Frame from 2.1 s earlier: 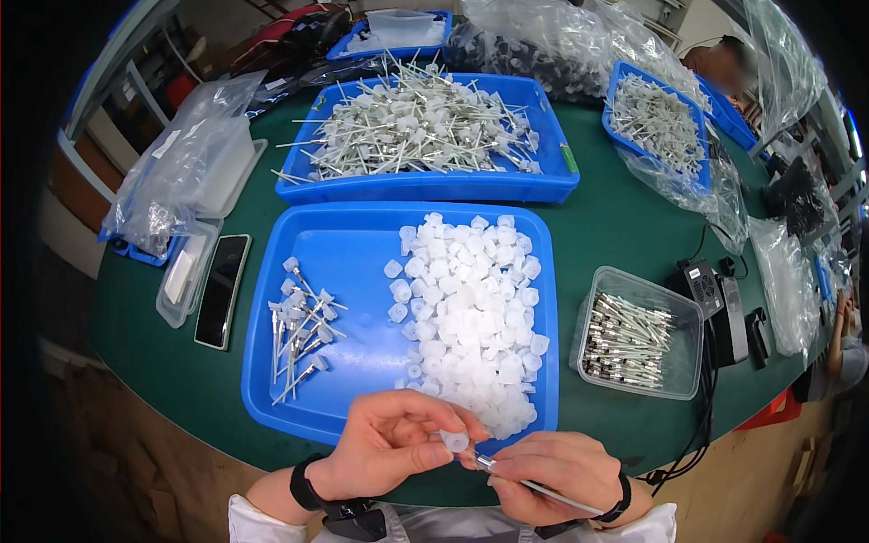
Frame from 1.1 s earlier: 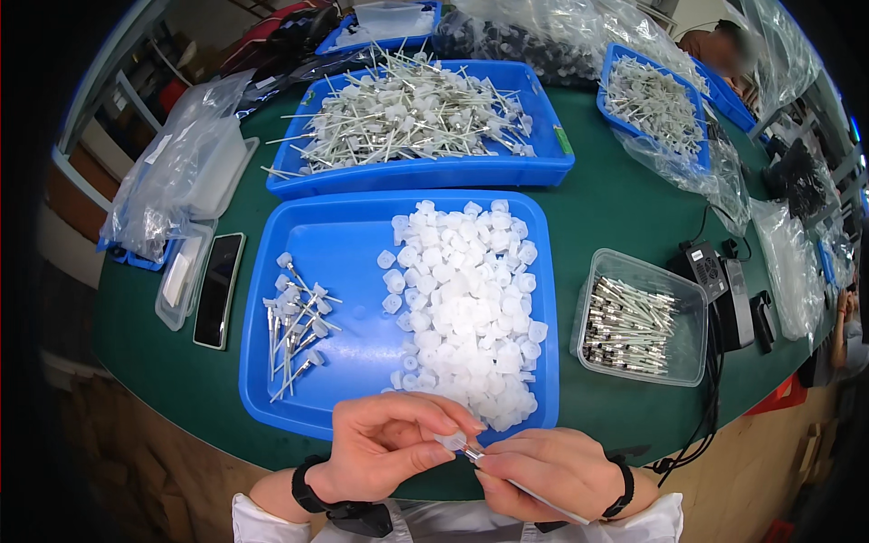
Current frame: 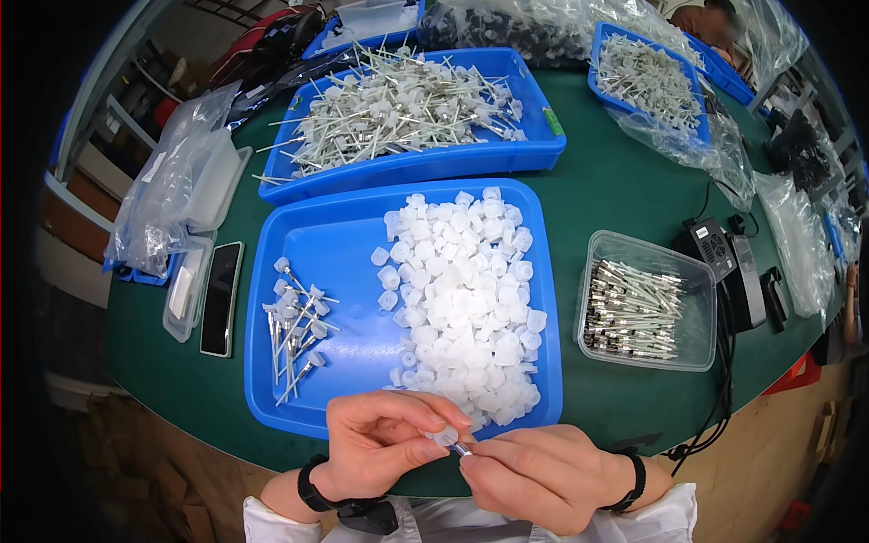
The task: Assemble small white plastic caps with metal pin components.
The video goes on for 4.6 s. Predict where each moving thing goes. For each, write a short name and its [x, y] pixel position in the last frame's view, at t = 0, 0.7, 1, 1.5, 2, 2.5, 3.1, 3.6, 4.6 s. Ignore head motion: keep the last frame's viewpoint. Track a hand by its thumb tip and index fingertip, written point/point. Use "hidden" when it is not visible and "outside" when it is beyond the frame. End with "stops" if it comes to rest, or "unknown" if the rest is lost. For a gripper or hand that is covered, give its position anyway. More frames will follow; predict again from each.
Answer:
white plastic cap: [445, 436] [446, 434] [448, 426] [452, 432] [459, 435] [466, 417] [471, 455] [481, 446] [496, 496]
metal pin with white stem: [502, 482] [511, 485] [504, 477] [517, 482] [521, 473] [529, 429] [526, 456] [532, 452] hidden
left hand: [434, 452]/[437, 426] [436, 449]/[435, 422] [437, 439]/[437, 421] [437, 443]/[439, 421] [450, 440]/[458, 423] [456, 439]/[453, 400] [459, 467]/[464, 436] [469, 469]/[481, 433] [449, 489]/[469, 491]
right hand: [475, 467]/[473, 458] [481, 461]/[477, 451] [476, 457]/[471, 445] [478, 458]/[474, 443] [477, 459]/[472, 432] [485, 438]/[495, 419] [484, 464]/[494, 447] [485, 462]/[489, 447] [490, 501]/[491, 490]

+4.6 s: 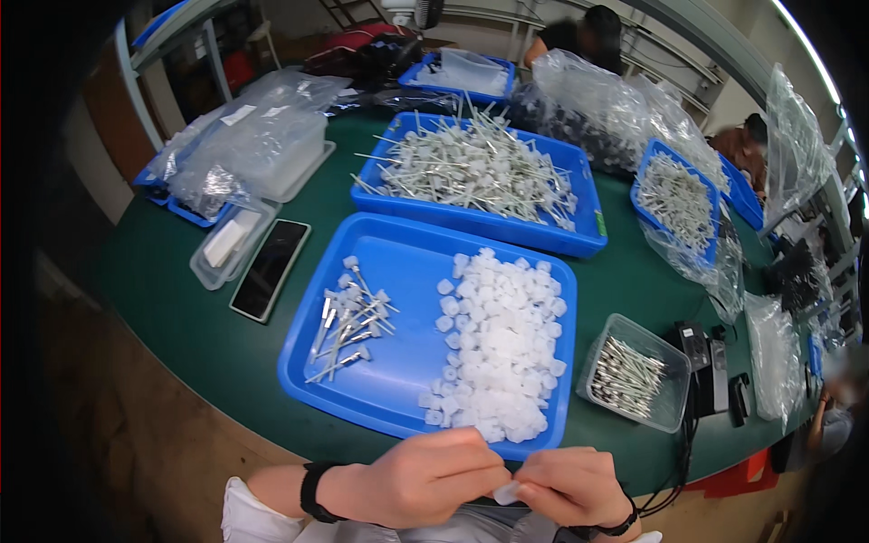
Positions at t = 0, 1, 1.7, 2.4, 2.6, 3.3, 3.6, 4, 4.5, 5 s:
white plastic cap: [506, 493] hidden [379, 295] stops
white plastic cap: hidden hidden [472, 407] [482, 428] [489, 428] [493, 434] [494, 437] [490, 432] [485, 429] [484, 429]
metal pin with white stem: hidden hidden [649, 365] [570, 468] [553, 479] [546, 480] [547, 479] [535, 478] [527, 479] [526, 477]
left hand: [478, 477]/[503, 474] [428, 325]/[435, 321] [460, 405]/[478, 383] [476, 434]/[496, 409] [481, 436]/[499, 413] [486, 440]/[502, 417] [479, 445]/[502, 421] [480, 443]/[497, 420] [474, 441]/[491, 416] [472, 439]/[487, 413]
right hand: [512, 489]/[515, 479] [637, 387]/[641, 380] [637, 376]/[646, 355] [536, 481]/[530, 454] [514, 473]/[520, 457] [509, 472]/[522, 451] [508, 473]/[517, 457] [502, 465]/[517, 446] stops

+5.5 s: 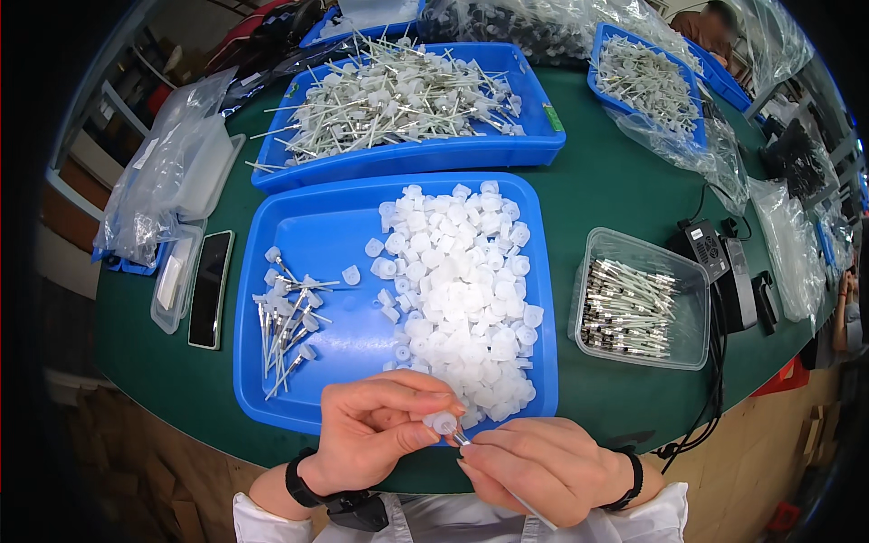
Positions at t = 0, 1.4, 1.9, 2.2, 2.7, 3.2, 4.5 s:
white plastic cap: [441, 422] [439, 404] [454, 420] [455, 444] [457, 424] [476, 463] [287, 304]
metal pin with white stem: [502, 482] [502, 414] [512, 434] [510, 453] [506, 438] hidden hidden
left hand: [430, 433]/[438, 402] [438, 415]/[445, 384] [448, 440]/[459, 401] [449, 450]/[459, 424] [455, 453]/[470, 407] [475, 473]/[477, 442] [295, 325]/[280, 297]
right hand: [477, 465]/[476, 444] [494, 463]/[510, 386] [487, 439]/[501, 424] [484, 456]/[491, 439] [479, 445]/[483, 432] [506, 455]/[510, 440] [595, 444]/[580, 435]

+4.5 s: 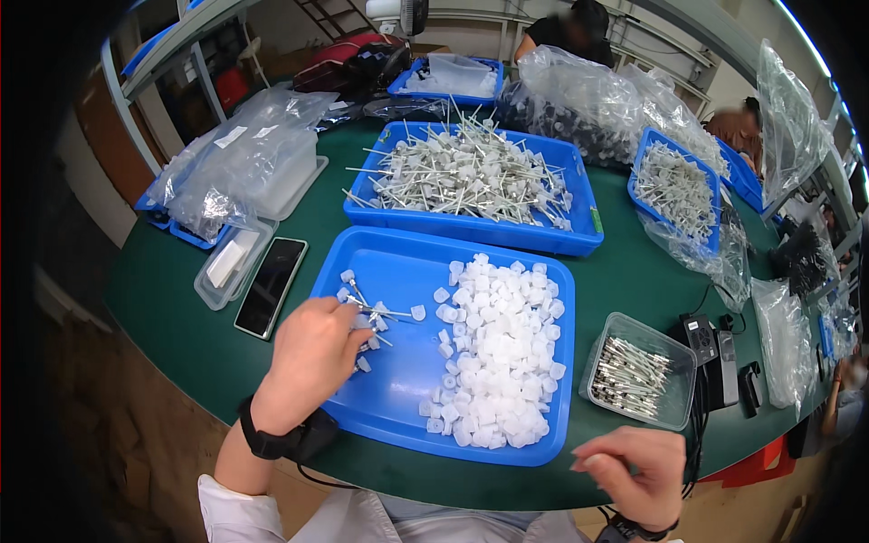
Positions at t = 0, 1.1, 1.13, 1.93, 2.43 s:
white plastic cap: [418, 312] [465, 426] [465, 424] [487, 428] [491, 440]
metal pin with white stem: hidden hidden hidden [581, 484] [556, 470]
left hand: [363, 340]/[357, 313] [456, 425]/[471, 407] [458, 421]/[472, 405] [468, 433]/[498, 407] [481, 445]/[500, 424]
right hand: [593, 457]/[582, 452] [614, 373]/[621, 369] [618, 371]/[624, 366] [561, 512]/[539, 484] [517, 476]/[531, 456]

